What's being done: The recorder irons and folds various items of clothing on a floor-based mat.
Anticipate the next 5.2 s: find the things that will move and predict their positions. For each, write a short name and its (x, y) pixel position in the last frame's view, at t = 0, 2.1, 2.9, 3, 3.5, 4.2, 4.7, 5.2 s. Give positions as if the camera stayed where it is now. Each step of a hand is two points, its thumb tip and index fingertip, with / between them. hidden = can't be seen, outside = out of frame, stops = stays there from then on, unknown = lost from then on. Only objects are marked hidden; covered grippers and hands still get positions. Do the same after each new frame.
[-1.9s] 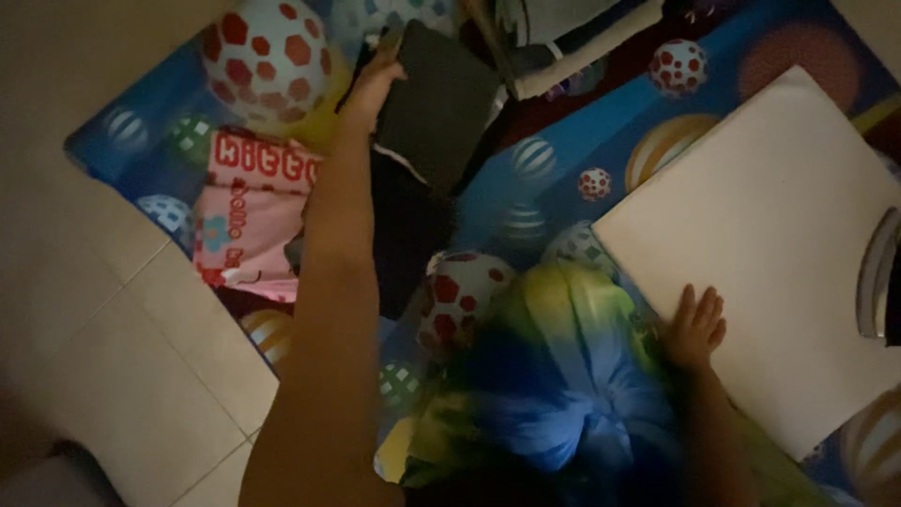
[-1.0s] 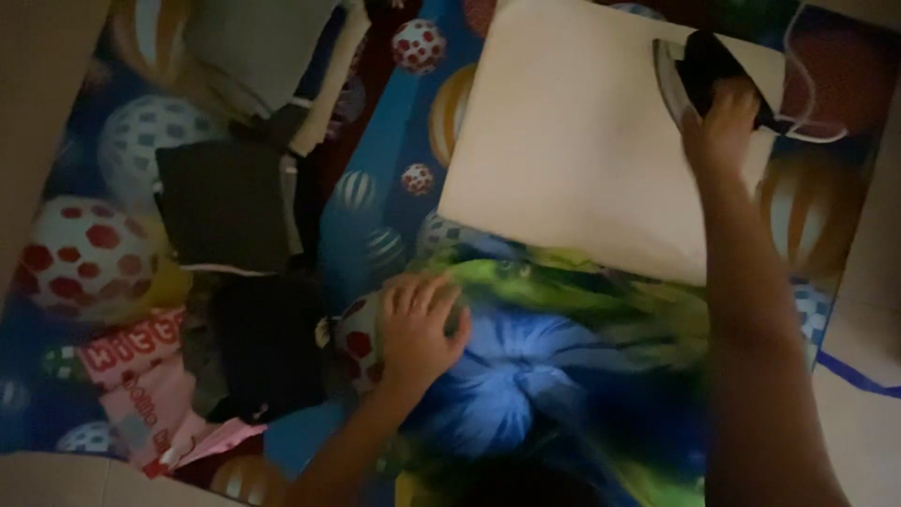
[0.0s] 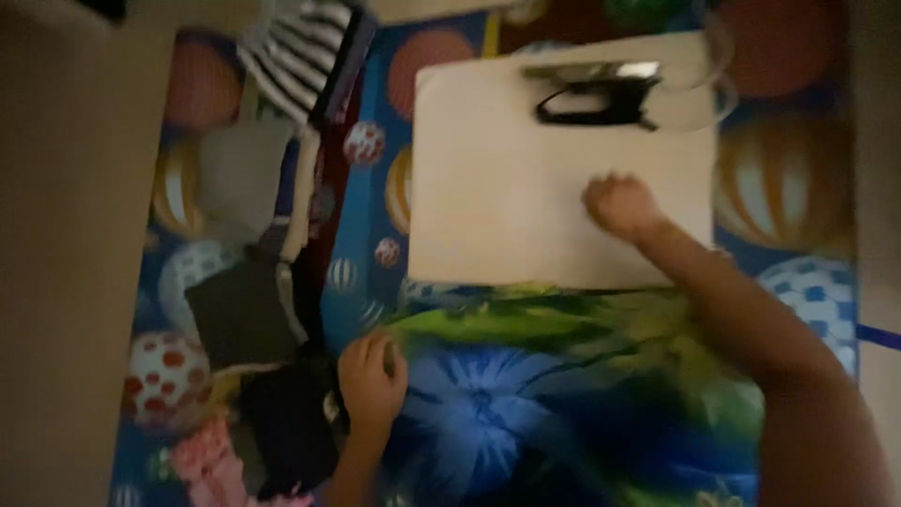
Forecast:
black Stussy tank top: hidden outside (428, 348) (407, 390) (468, 489) (499, 355) (513, 317) (501, 270)
left hand: (396, 350)/(387, 339) outside (55, 499)/(98, 397) outside/(50, 476) (98, 441)/(117, 418) (431, 364)/(443, 329) (364, 233)/(360, 223) (363, 194)/(352, 202)
right hand: (595, 209)/(594, 199) (815, 486)/(867, 501) (750, 255)/(753, 254) (835, 261)/(834, 257) (774, 349)/(775, 339) (679, 386)/(681, 338) (775, 213)/(771, 194) (702, 133)/(724, 126)

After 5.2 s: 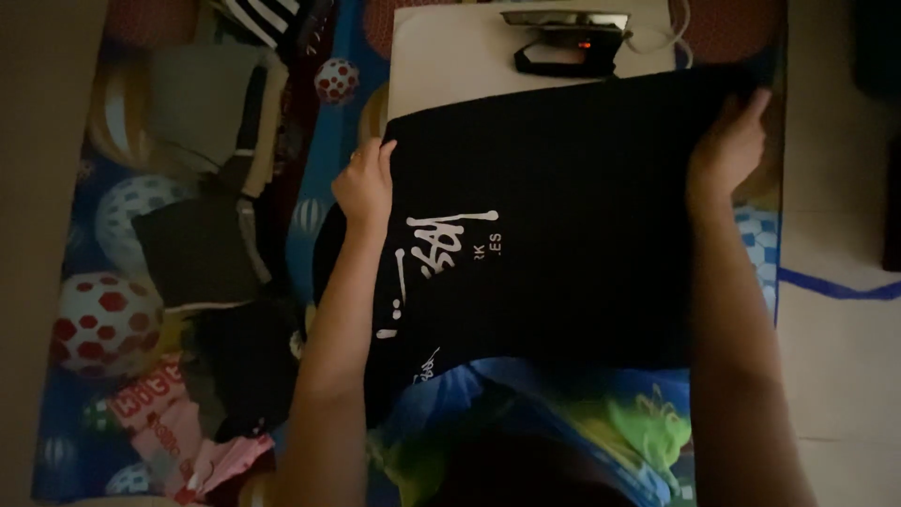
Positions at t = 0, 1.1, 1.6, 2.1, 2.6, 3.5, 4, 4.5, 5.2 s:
black electric iron: (567, 44) (567, 44) (567, 44) (567, 44) (567, 44) (567, 44) (567, 44) (500, 91) (394, 166)
black Stussy tank top: (535, 232) (538, 226) (523, 235) (511, 235) (515, 282) (538, 286) (519, 282) (523, 300) (518, 295)
left hand: (390, 142)/(377, 151) (434, 176)/(424, 159) (446, 279)/(442, 261) (421, 345)/(426, 339) (433, 298)/(440, 295) (425, 158)/(419, 163) (382, 246)/(365, 234) (360, 239)/(344, 235) (357, 232)/(348, 235)
right hand: (739, 104)/(760, 98) (653, 137)/(677, 111) (637, 260)/(636, 236) (731, 287)/(722, 272) (680, 257)/(688, 260) (697, 164)/(714, 157) (581, 123)/(578, 100) unknown

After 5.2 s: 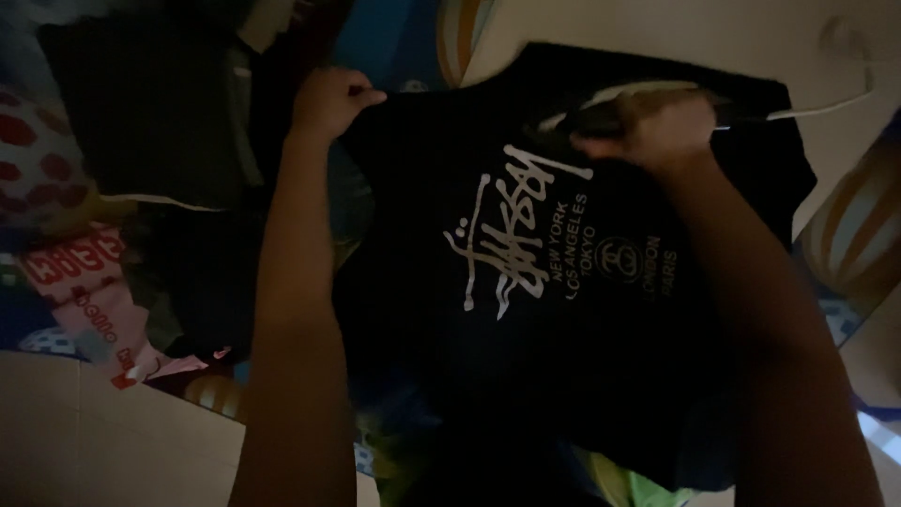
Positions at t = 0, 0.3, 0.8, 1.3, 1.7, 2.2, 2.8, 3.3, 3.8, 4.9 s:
black electric iron: (626, 118) (598, 113) (574, 106) (562, 90) (615, 85) (684, 173) (784, 178) (842, 118) (740, 198) (717, 193)
black Stussy tank top: (584, 261) (587, 260) (588, 262) (591, 261) (587, 262) (591, 260) (651, 261) stops
left hand: (388, 95)/(371, 92) (391, 103)/(356, 98) (343, 86)/(329, 83) (345, 78)/(319, 80) (345, 86)/(317, 82) (337, 89)/(312, 81) (555, 126)/(571, 83) (559, 141)/(574, 83) (506, 118)/(491, 55) (481, 71)/(488, 60)
right hand: (583, 141)/(632, 108) (560, 142)/(609, 102) (545, 132)/(593, 91) (511, 127)/(561, 86) (572, 81)/(623, 56) (618, 170)/(668, 150) (695, 181)/(742, 151) (794, 113)/(851, 111) (655, 218)/(693, 169) (656, 214)/(691, 156)

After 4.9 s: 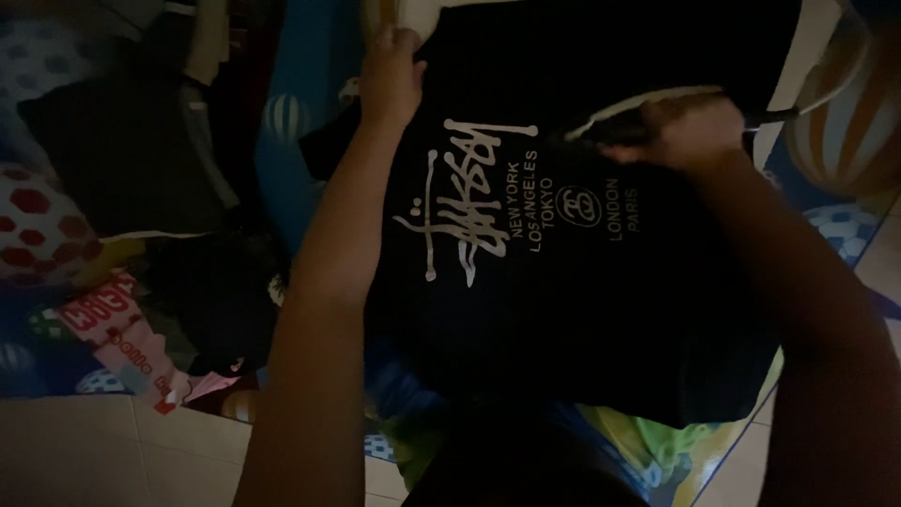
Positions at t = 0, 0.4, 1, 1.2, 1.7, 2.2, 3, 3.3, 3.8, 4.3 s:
black electric iron: (650, 127) (668, 113) (654, 113) (647, 120) (651, 119) (747, 1) outside outside outside outside
black Stussy tank top: (556, 211) (556, 211) (556, 211) (556, 211) (556, 211) (556, 211) (556, 211) (556, 211) (552, 219) (571, 245)
left hand: (410, 56)/(414, 43) (423, 42)/(411, 20) (525, 239)/(539, 206) (525, 244)/(536, 209) (519, 140)/(515, 116) (514, 159)/(523, 98) (506, 143)/(504, 86) (508, 139)/(506, 84) (505, 138)/(501, 61) (479, 149)/(481, 89)
right hand: (611, 163)/(634, 95) (630, 152)/(669, 109) (621, 142)/(655, 88) (626, 176)/(632, 104) (624, 164)/(635, 94) (757, 24)/(794, 4) (691, 2)/outside outside (671, 100)/(714, 29) (671, 114)/(724, 45)

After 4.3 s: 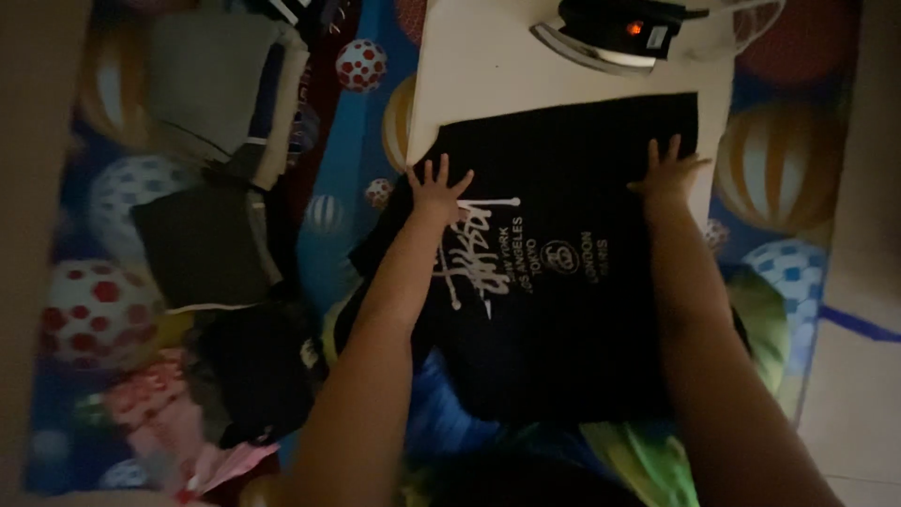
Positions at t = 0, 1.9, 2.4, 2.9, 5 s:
black Stussy tank top: (542, 262) outside outside outside (656, 210)
left hand: (474, 214)/(474, 173) (693, 403)/(725, 387) (649, 336)/(673, 298) (685, 388)/(705, 372) (359, 110)/(351, 110)

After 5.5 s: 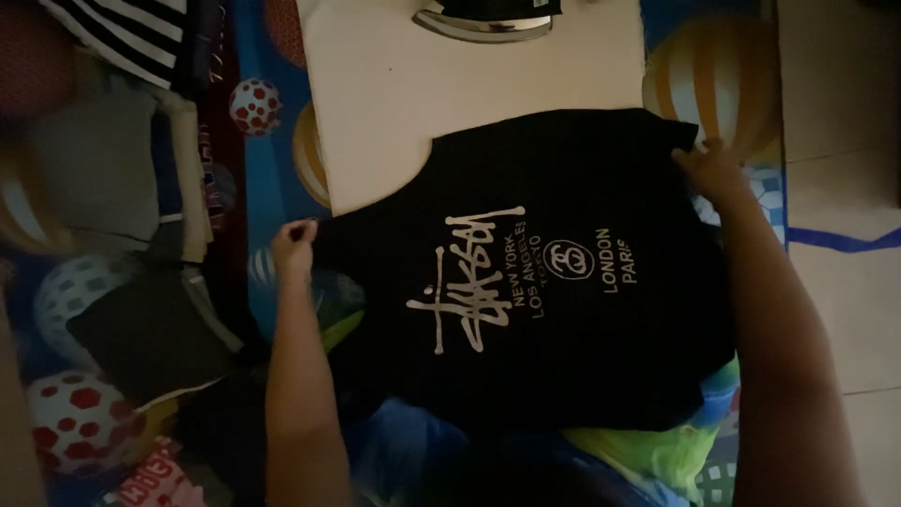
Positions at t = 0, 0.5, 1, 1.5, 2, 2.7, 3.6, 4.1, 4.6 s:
black electric iron: (486, 17) (486, 17) (486, 17) (486, 17) (486, 17) (486, 17) (486, 17) (486, 17) (465, 88)
black Stussy tank top: (543, 275) (545, 290) (542, 310) (543, 315) (539, 315) (555, 293) (575, 294) (574, 301) (593, 289)
left hand: (314, 220)/(307, 223) (307, 225)/(297, 216) (465, 175)/(448, 161) (444, 174)/(435, 172) (444, 174)/(432, 173) (427, 176)/(415, 186) (363, 212)/(351, 199) (370, 252)/(336, 249) (408, 288)/(409, 295)
right hand: (672, 153)/(708, 139) (696, 135)/(720, 130) (692, 201)/(704, 210) (684, 210)/(704, 197) (710, 211)/(731, 223) (757, 117)/(778, 74) (655, 140)/(671, 122) (561, 169)/(563, 130) (489, 110)/(486, 45)

